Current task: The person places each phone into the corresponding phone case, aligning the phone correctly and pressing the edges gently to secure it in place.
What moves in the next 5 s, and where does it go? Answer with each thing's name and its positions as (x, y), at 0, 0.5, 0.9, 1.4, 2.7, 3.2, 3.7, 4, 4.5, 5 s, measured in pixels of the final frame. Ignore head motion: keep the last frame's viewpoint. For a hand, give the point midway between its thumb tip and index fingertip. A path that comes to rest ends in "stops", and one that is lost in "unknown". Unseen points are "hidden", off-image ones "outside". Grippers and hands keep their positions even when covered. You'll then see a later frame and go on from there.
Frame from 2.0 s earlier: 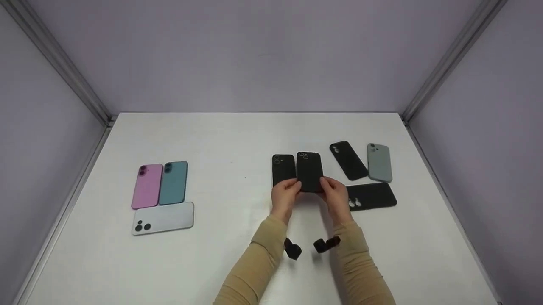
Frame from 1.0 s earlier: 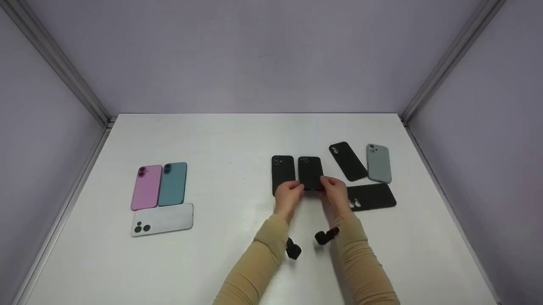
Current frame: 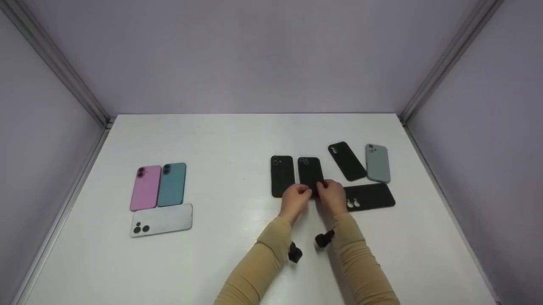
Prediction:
left hand: (310, 188) (310, 189) (310, 189) (309, 189) (277, 181) (257, 184) (237, 187) (214, 190) (182, 197) (152, 205)

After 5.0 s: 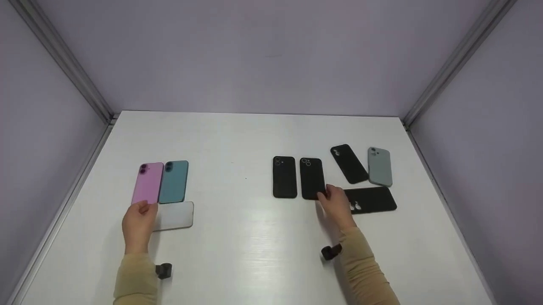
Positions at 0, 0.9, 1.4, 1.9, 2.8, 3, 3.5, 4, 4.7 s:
left hand: (154, 202) (139, 215) (149, 219) (153, 217) (154, 219) (154, 219) (152, 218) (151, 217) (140, 210)
right hand: (322, 189) (308, 186) (297, 189) (293, 190) (270, 196) stops

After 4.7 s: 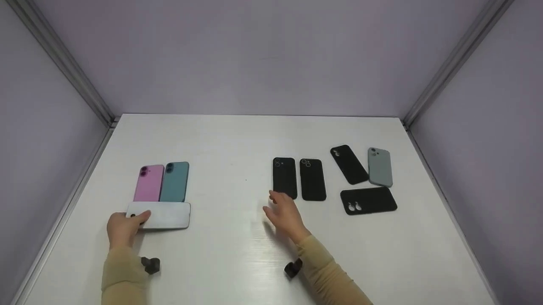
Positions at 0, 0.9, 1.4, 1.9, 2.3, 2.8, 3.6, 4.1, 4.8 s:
white phone: (158, 215) (209, 204) (240, 204) (251, 201) (265, 188) (272, 187) (276, 190) (279, 193) (282, 195)
left hand: (140, 212) (194, 190) (229, 187) (241, 177) (251, 177) (267, 186) (269, 190) (272, 191) (274, 194)
right hand: (268, 198) (259, 193) (254, 200) (266, 198) (278, 191) (285, 190) (320, 183) (343, 186) (361, 199)

